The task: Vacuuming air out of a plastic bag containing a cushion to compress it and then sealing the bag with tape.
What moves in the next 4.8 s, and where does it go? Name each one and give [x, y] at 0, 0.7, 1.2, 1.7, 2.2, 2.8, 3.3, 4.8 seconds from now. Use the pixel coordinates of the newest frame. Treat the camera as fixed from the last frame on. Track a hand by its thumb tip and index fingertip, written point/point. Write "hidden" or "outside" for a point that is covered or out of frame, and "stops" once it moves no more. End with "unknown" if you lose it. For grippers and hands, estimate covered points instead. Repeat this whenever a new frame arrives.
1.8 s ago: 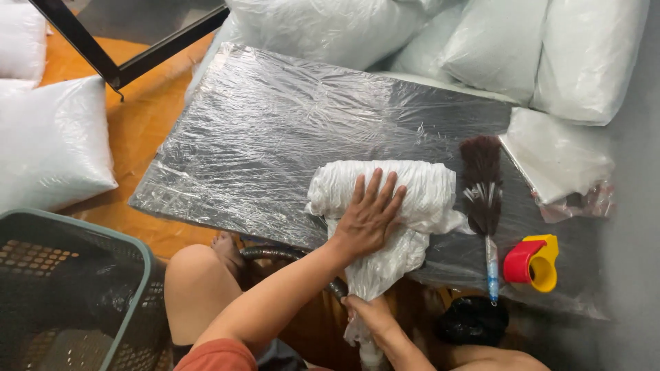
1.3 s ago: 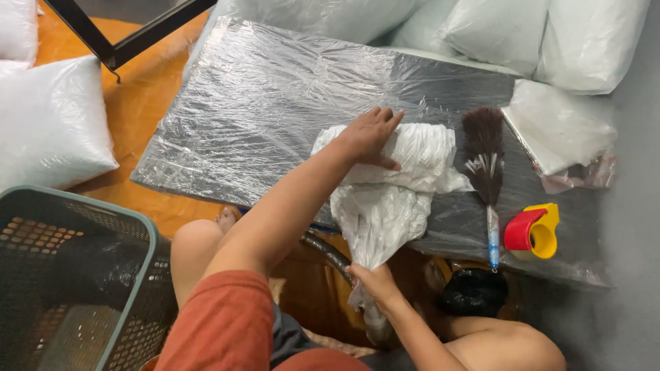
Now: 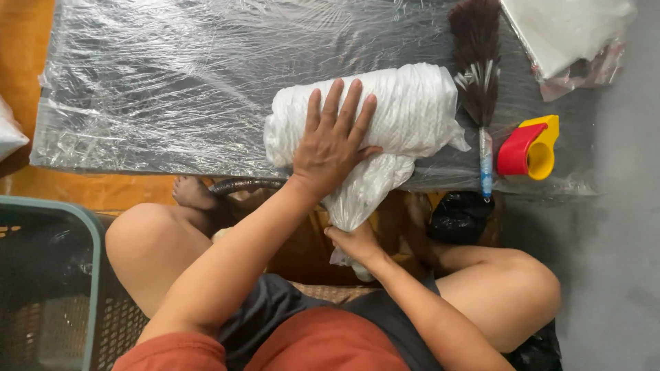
white cushion in a plastic bag: [363, 129] [364, 135] [357, 142] [349, 138] [348, 123] [348, 116] [350, 114] [357, 77]
vacuum hose with grey nozzle: [361, 268] [360, 273] [361, 275] [358, 277] [359, 278] [356, 284] [358, 285] [345, 243]
left hand: [383, 146]/[374, 95] [385, 165]/[372, 112] [429, 121]/[407, 63] [435, 145]/[424, 73] [391, 125]/[426, 79] [386, 95]/[417, 62] [386, 94]/[421, 58] [321, 213]/[317, 203]
right hand: [328, 231]/[330, 228] [321, 232]/[329, 245] [327, 237]/[327, 236] [324, 235]/[325, 234] [325, 235]/[325, 231] [326, 237]/[326, 237] [328, 239]/[327, 239] [323, 178]/[329, 178]

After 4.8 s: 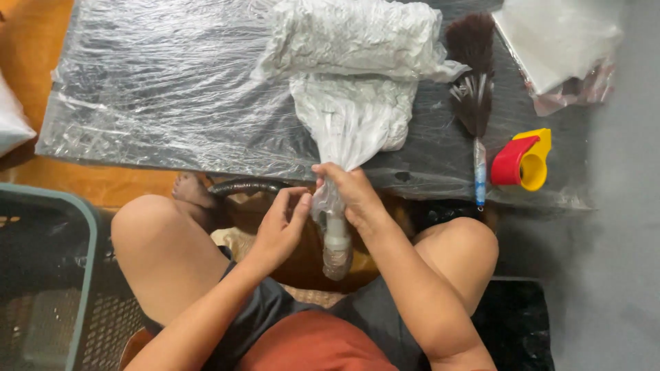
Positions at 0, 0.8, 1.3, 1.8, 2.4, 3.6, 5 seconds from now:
white cushion in a plastic bag: [356, 74] [357, 68] [361, 62] [359, 63] [357, 65] [351, 64] [363, 50]
vacuum hose with grey nozzle: [335, 235] [330, 218] [332, 205] [333, 208] [334, 218] [327, 229] [238, 175]
left hand: [312, 197]/[310, 191] [346, 206]/[335, 214] [353, 217]/[332, 205] [352, 220]/[337, 229] [352, 237]/[336, 244] [337, 258]/[326, 257] [227, 155]/[251, 162]
right hand: [318, 168]/[325, 171] [315, 165]/[318, 176] [326, 138]/[326, 145] [331, 130]/[328, 139] [334, 127]/[329, 136] [332, 132]/[323, 134] [332, 141]/[347, 150]

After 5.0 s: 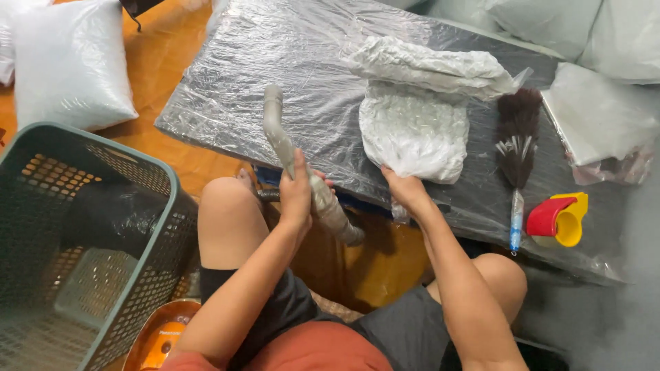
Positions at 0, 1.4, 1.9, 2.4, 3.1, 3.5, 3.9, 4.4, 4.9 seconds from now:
white cushion in a plastic bag: [421, 103] [410, 105] [402, 114] [375, 128] [378, 132] [396, 124] [409, 129] [402, 120] [383, 84]
vacuum hose with grey nozzle: [299, 170] [396, 228] [412, 238] [426, 267] stops
left hand: [296, 151]/[308, 165] [380, 213]/[377, 221] [389, 227]/[387, 230] [146, 366]/outside outside outside [311, 169]/[302, 171] [372, 135]/[353, 149] [417, 133]/[392, 87]
right hand: [376, 168]/[385, 181] [371, 173]/[390, 180] [365, 178]/[389, 187] [375, 190]/[384, 196] [378, 191]/[384, 197] [380, 200]/[388, 204] [368, 187]/[383, 190] [373, 198]/[381, 205] [377, 199]/[377, 212]

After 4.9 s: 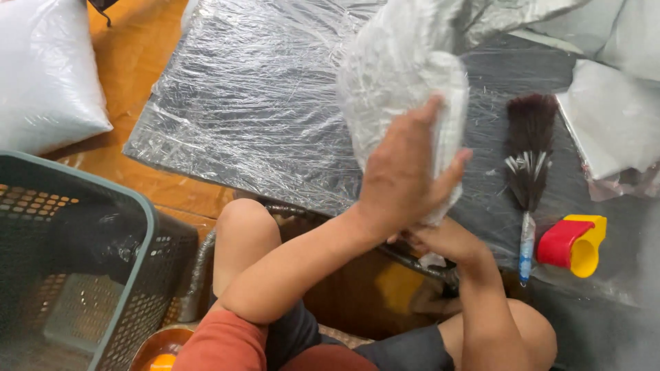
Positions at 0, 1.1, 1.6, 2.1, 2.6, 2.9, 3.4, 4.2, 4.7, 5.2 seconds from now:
white cushion in a plastic bag: [407, 82] [401, 130] [454, 100] [439, 127] [433, 119] [436, 119] [442, 110] [442, 110] [442, 109] [436, 107]
left hand: [463, 152]/[432, 97] [358, 101]/[339, 103] [487, 234]/[500, 150] [447, 226]/[459, 177] [378, 142]/[348, 128] [400, 154]/[378, 166] [412, 142]/[381, 142] [423, 216]/[380, 184] [423, 212]/[385, 184] [418, 214]/[380, 188]
right hand: [400, 212]/[397, 222] [407, 234]/[410, 242] [459, 232]/[397, 224] [390, 228]/[392, 236] [403, 219]/[405, 239] [401, 216]/[403, 238] [400, 201]/[404, 221] [404, 210]/[408, 219] [410, 225]/[415, 223] [418, 223]/[416, 216]

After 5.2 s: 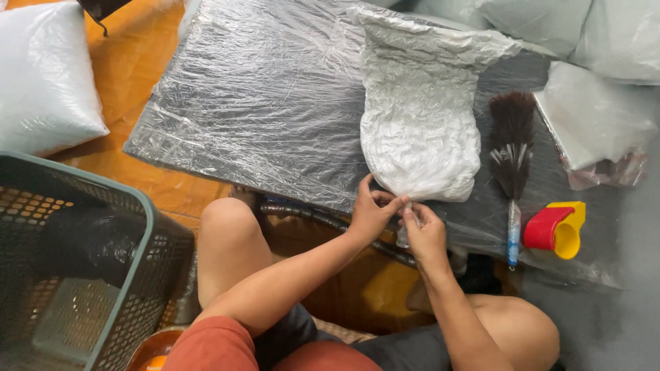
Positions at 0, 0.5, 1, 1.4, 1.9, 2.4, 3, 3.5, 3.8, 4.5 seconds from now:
white cushion in a plastic bag: [421, 105] [426, 114] [427, 118] [430, 117] [430, 124] [440, 110] [434, 117] [424, 111] [425, 115] [416, 121]
left hand: [407, 202]/[372, 181] [405, 222]/[404, 210] [410, 221]/[398, 214] [408, 223]/[398, 217] [414, 223]/[400, 220] [398, 218]/[396, 219] [390, 214]/[390, 217] [368, 202]/[367, 207] [368, 206]/[367, 209] [366, 219]/[369, 221]
right hand: [408, 212]/[405, 207] [404, 214]/[407, 212] [405, 226]/[399, 211] [399, 238]/[400, 225] [391, 257]/[398, 231] [387, 254]/[402, 232] [461, 248]/[469, 227] outside outside outside

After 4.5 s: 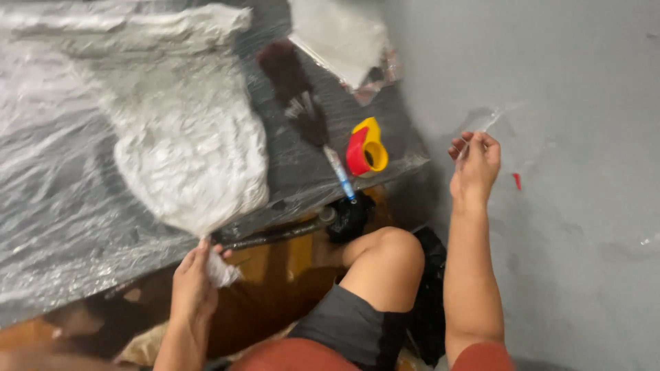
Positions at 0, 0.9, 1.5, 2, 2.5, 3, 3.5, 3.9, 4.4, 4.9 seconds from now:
white cushion in a plastic bag: [175, 113] [159, 167] [167, 170] [172, 171] [175, 166] [164, 168] [167, 162] [167, 170] [173, 175] [179, 174]
strip of clear tape: [483, 130] [224, 269] [224, 265] [239, 258] [210, 276] [208, 281] [186, 286] [198, 302] [255, 252] [221, 270]
left hand: [202, 244]/[210, 241] [187, 272]/[204, 274] [192, 269]/[209, 279] [199, 267]/[224, 280] [206, 263]/[235, 269] [203, 268]/[229, 270] [215, 273]/[231, 272] [209, 274]/[224, 270] [216, 274]/[219, 267] [210, 273]/[226, 276]
right hand: [476, 136]/[478, 134] [239, 269]/[248, 277] [234, 263]/[244, 267] [254, 254]/[257, 261] [207, 276]/[209, 287] [225, 258]/[209, 274] [175, 298]/[151, 277] [177, 291]/[165, 287] [241, 256]/[235, 255] [225, 262]/[212, 277]

